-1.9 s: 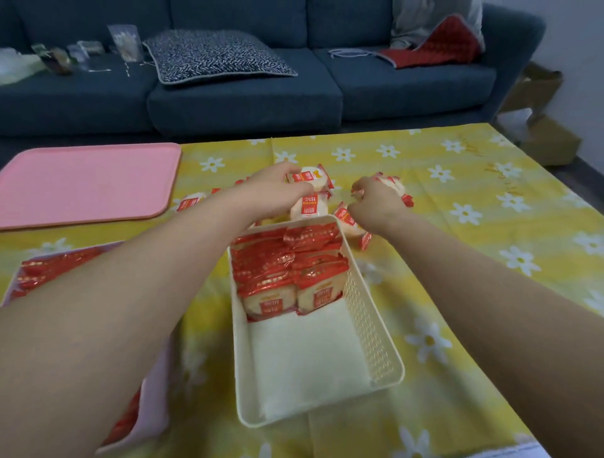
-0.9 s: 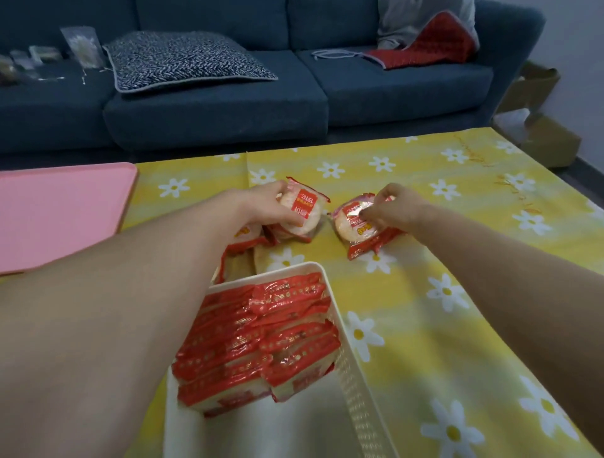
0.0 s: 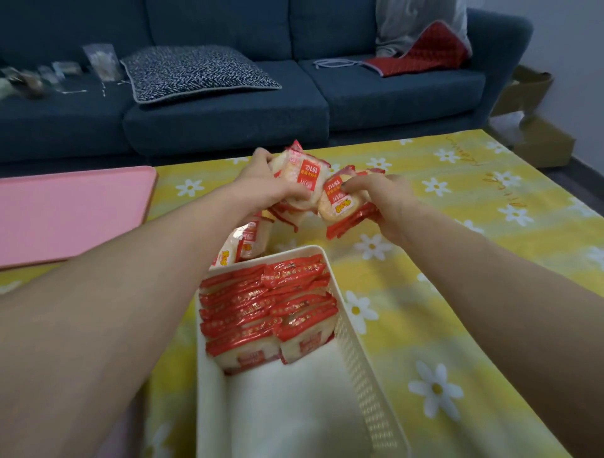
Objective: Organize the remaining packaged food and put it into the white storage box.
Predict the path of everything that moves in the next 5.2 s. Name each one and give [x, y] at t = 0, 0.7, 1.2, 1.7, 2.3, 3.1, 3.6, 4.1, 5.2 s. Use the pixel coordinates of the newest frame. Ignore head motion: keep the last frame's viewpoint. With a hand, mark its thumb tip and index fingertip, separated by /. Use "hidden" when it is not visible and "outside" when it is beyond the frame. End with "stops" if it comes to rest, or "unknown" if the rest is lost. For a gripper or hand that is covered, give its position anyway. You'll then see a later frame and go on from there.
bunch of red-and-clear rice cracker packets: [300, 178] [261, 414] [267, 426] [257, 394] [243, 384] [244, 425] [248, 423] [240, 389] [209, 390]
bunch of red-and-clear rice cracker packets: [346, 199] [338, 428] outside outside outside outside outside outside hidden
left hand: [315, 197]/[282, 168] outside/[273, 371] [250, 418]/[255, 357] [233, 371]/[241, 354] [236, 366]/[231, 335] [233, 360]/[234, 328] [237, 354]/[221, 322] [220, 367]/[230, 335] [203, 359]/[189, 337]
right hand: [338, 191]/[356, 185] [326, 429]/[310, 338] [290, 386]/[262, 370] [291, 365]/[267, 338] [281, 359]/[244, 324] [269, 419]/[243, 405] [276, 402]/[242, 386] [294, 364]/[287, 335] outside/[275, 439]

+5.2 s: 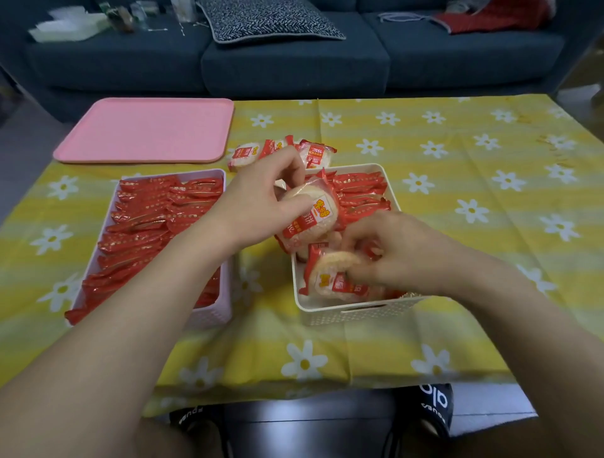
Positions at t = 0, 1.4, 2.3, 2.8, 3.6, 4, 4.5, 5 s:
bunch of red-and-clear rice cracker packets: [311, 219] [335, 256] [336, 264] stops
bunch of red-and-clear rice cracker packets: hidden [359, 275] [361, 262] [375, 237] [378, 208] [373, 207] [381, 203] [372, 202]
left hand: [308, 201]/[299, 188] [331, 266]/[333, 234] [337, 261]/[347, 188] [342, 253]/[346, 184] [374, 208]/[376, 177] [346, 186]/[360, 181] [335, 201]/[346, 177] [337, 197]/[324, 186]
right hand: [345, 273]/[346, 263] [353, 264]/[346, 234] [352, 268]/[362, 227] [366, 244]/[377, 194] [386, 209]/[370, 204] [386, 204]/[380, 199] [412, 197]/[400, 184] [396, 201]/[399, 186]

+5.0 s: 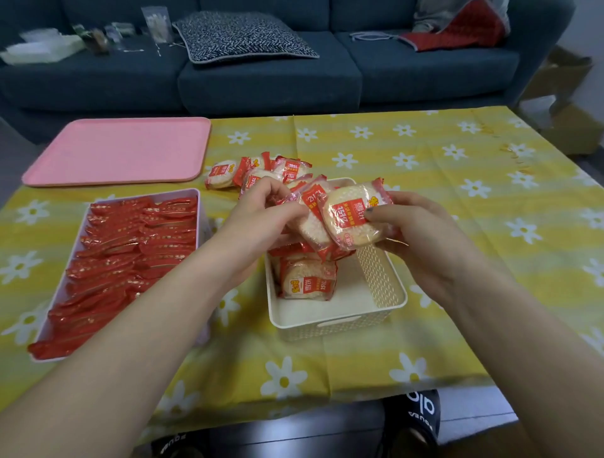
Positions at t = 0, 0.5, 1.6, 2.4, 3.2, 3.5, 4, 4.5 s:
bunch of red-and-clear rice cracker packets: [342, 216] [344, 208] [348, 199] [367, 226] [355, 252] [356, 253] [354, 253] [357, 246]
left hand: [307, 213]/[294, 203] [306, 185]/[310, 198] [348, 218]/[330, 181] [296, 254]/[290, 245] [300, 256]/[292, 239] [297, 254]/[283, 246] [302, 256]/[283, 252] [299, 245]/[292, 247]
right hand: [364, 215]/[367, 199] [355, 210]/[347, 211] [361, 197]/[354, 190] [365, 222]/[373, 203] [348, 255]/[343, 210] [351, 255]/[343, 210] [351, 258]/[342, 210] [353, 248]/[346, 202]

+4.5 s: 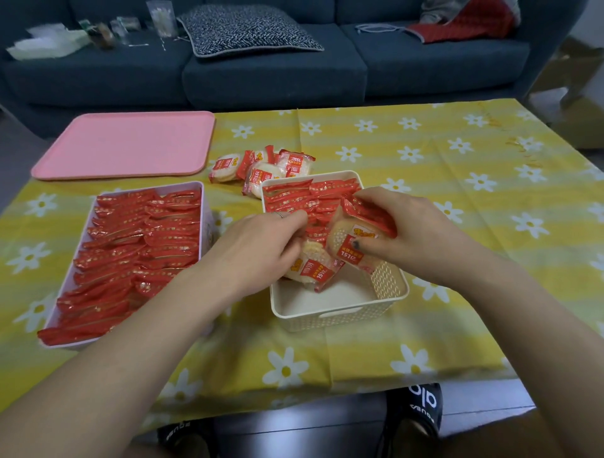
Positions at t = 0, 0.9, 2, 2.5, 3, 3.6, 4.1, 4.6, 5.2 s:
bunch of red-and-clear rice cracker packets: [359, 238] [356, 248] [343, 254] [341, 261] [356, 246] [350, 246] [352, 246] [351, 245] [350, 262]
left hand: [302, 237]/[294, 238] [308, 260]/[320, 232] [301, 265]/[316, 190] [309, 261]/[337, 213] [337, 281]/[365, 214] [305, 267]/[352, 208] [323, 269]/[356, 213] [329, 277]/[354, 202] [243, 188]/[222, 143]
right hand: [355, 240]/[348, 194] [361, 251]/[335, 207] [366, 255]/[348, 229] [353, 261]/[350, 240] [338, 284]/[334, 279] [341, 277]/[336, 275] [346, 279]/[335, 270] [344, 280]/[331, 279] [287, 147]/[297, 124]

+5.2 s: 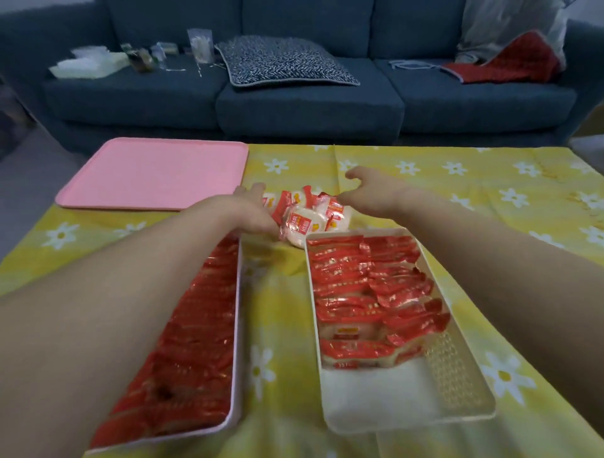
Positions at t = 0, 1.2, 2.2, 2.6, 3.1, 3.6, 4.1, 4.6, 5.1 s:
pair of red-and-clear rice cracker packets: [291, 217] [298, 209] [397, 362] [364, 328] [360, 297] [422, 382] stops
small stack of red-and-clear rice cracker packets: [328, 208] [334, 204] [456, 293] [434, 287] [429, 289] [417, 315] [431, 313] [473, 304] [473, 298]
left hand: [280, 236]/[259, 183] [305, 215]/[298, 204] [380, 331]/[363, 277] [346, 294]/[322, 287] [349, 272]/[313, 232] [402, 296]/[377, 239] [359, 305]/[369, 282] [363, 373]/[374, 310] [376, 387]/[401, 336]
right hand: [336, 197]/[345, 170] [328, 212]/[324, 188] [459, 319]/[476, 273] [440, 307]/[448, 257] [439, 292]/[433, 269] [436, 321]/[407, 278] [457, 308]/[433, 280] [484, 296]/[487, 292] [491, 296]/[471, 266]

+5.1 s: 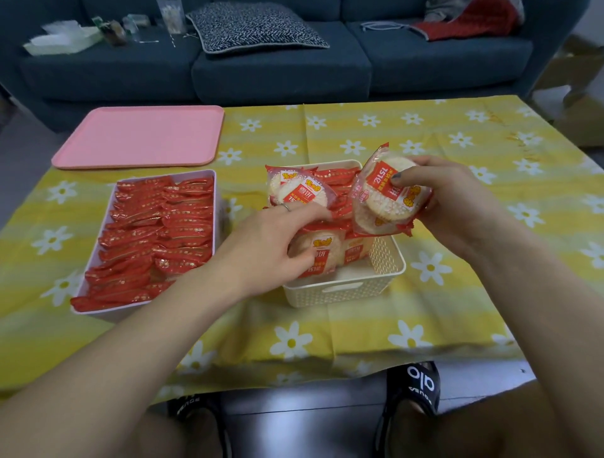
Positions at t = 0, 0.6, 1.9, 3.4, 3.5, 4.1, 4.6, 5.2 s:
small stack of red-and-clear rice cracker packets: [389, 194] [376, 209] [363, 220] [349, 240] [349, 245] [340, 252] [337, 256] [343, 247]
left hand: [314, 252]/[331, 218] [298, 245]/[305, 219] [354, 223]/[347, 185] [319, 255]/[324, 222] [314, 269]/[321, 242] [310, 268]/[325, 237] [317, 262]/[322, 236] [311, 255]/[313, 228]
right hand: [393, 183]/[386, 169] [378, 201]/[374, 189] [364, 211]/[358, 197] [380, 235]/[357, 208] [378, 245]/[361, 214] [374, 234]/[352, 218] [353, 248]/[349, 242] [355, 259]/[348, 268]

